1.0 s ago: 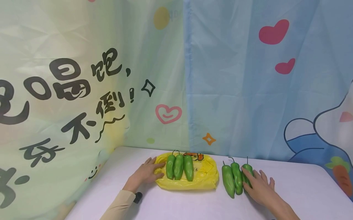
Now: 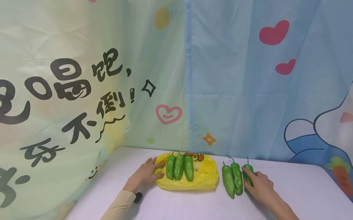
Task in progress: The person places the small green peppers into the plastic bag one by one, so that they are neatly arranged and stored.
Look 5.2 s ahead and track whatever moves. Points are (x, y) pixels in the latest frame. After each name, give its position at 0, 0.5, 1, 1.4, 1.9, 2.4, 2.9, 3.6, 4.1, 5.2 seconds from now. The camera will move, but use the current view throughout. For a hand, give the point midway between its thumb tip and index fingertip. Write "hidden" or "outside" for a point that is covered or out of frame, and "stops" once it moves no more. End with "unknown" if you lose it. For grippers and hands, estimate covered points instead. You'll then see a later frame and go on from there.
small green pepper: (249, 175) (250, 174) (251, 174) (250, 172) (250, 170) (246, 168) (241, 167) (235, 167) (228, 167) (215, 164)
right hand: (246, 172) (247, 173) (248, 171) (248, 169) (247, 167) (243, 165) (239, 165) (232, 165) (226, 166) (213, 162)

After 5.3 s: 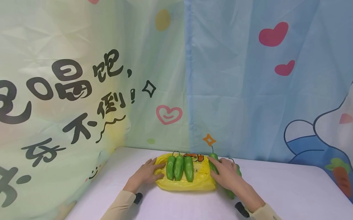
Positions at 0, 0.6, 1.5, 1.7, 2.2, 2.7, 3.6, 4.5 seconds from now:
small green pepper: (214, 164) (207, 164) (201, 163) (200, 164) (199, 165) stops
right hand: (213, 163) (206, 161) (200, 161) (199, 161) stops

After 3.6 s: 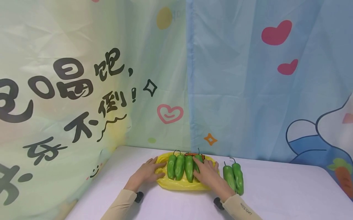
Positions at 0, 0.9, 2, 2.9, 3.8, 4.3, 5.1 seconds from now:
right hand: (198, 163) (198, 162) (201, 159) (207, 161) (215, 163) (220, 165) (231, 168)

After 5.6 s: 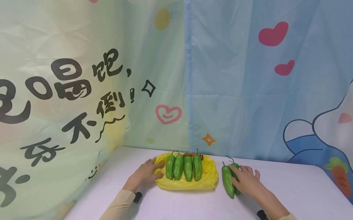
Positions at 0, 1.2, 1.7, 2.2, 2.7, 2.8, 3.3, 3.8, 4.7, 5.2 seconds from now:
small green pepper with curved stem: (237, 178) (238, 178) (239, 178) (238, 176) (238, 175) (238, 174) (235, 172) (231, 171) (224, 171) (222, 170)
right hand: (233, 170) (235, 173) (235, 173) (234, 172) (234, 169) (234, 169) (231, 167) (227, 166) (220, 165) (219, 165)

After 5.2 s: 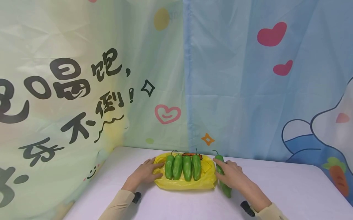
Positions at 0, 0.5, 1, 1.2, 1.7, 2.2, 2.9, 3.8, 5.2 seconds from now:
small green pepper with curved stem: (221, 170) (218, 169) (215, 168) (214, 168) (209, 167) (206, 167) (202, 166) (196, 165) (186, 165)
right hand: (218, 165) (215, 165) (212, 164) (211, 164) (206, 163) (203, 163) (199, 161) (194, 161) (184, 160)

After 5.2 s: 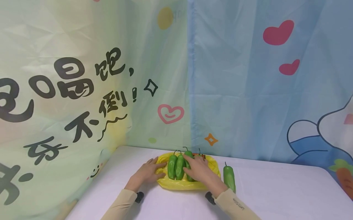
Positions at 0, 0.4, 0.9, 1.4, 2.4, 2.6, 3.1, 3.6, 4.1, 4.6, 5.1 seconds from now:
right hand: (187, 160) (185, 160) (184, 159) (184, 159) (184, 159) (185, 159) (188, 159) (192, 161) (196, 162) (201, 163) (207, 163)

